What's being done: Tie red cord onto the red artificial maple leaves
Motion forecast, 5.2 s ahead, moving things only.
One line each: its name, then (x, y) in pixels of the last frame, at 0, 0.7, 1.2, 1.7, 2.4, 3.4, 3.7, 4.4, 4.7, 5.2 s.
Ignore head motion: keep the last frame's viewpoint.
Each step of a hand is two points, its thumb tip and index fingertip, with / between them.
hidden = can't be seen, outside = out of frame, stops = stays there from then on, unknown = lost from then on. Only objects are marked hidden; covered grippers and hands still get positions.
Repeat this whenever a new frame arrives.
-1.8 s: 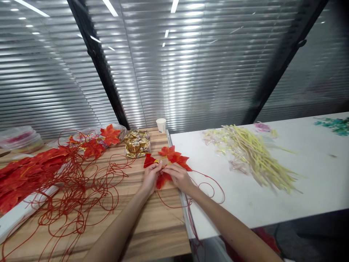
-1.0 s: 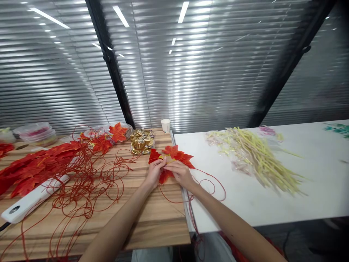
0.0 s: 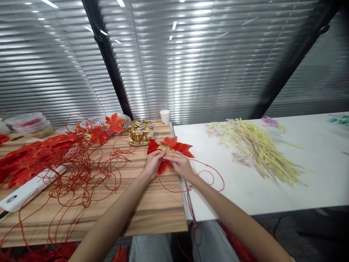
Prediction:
red artificial maple leaf sprig: (167, 151) (167, 150) (167, 151) (167, 151) (166, 150) (161, 156) (168, 159) (170, 158) stops
left hand: (166, 151)/(164, 156) (166, 151)/(164, 156) (166, 150)/(165, 156) (165, 151)/(165, 157) (165, 149)/(167, 150) (164, 148)/(164, 147) (172, 157)/(172, 154) (171, 159)/(171, 154) (172, 160)/(170, 155) (172, 160)/(169, 156)
right hand: (171, 159)/(162, 159) (170, 159)/(162, 160) (171, 159)/(163, 158) (170, 158)/(165, 159) (166, 160)/(169, 153) (178, 148)/(179, 150) (176, 150)/(174, 151) (175, 152)/(169, 149) (174, 154)/(173, 152) (172, 156)/(172, 155)

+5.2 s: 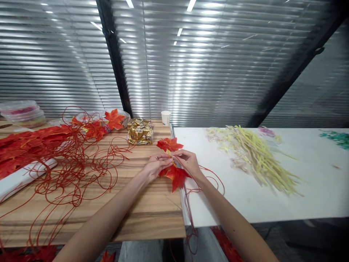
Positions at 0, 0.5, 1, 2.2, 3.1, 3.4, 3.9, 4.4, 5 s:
left hand: (173, 161)/(170, 157) (172, 161)/(169, 157) (173, 162)/(169, 158) (170, 157)/(168, 155) (170, 157)/(166, 156) (167, 159)/(164, 156) (167, 157)/(164, 154) (169, 157)/(171, 155) (173, 154)/(169, 153)
right hand: (173, 157)/(172, 156) (174, 157)/(173, 157) (174, 157)/(173, 156) (172, 157)/(170, 157) (172, 156)/(169, 157) (171, 156)/(165, 158) (169, 158)/(166, 157) (168, 159)/(166, 159) (170, 158)/(169, 159)

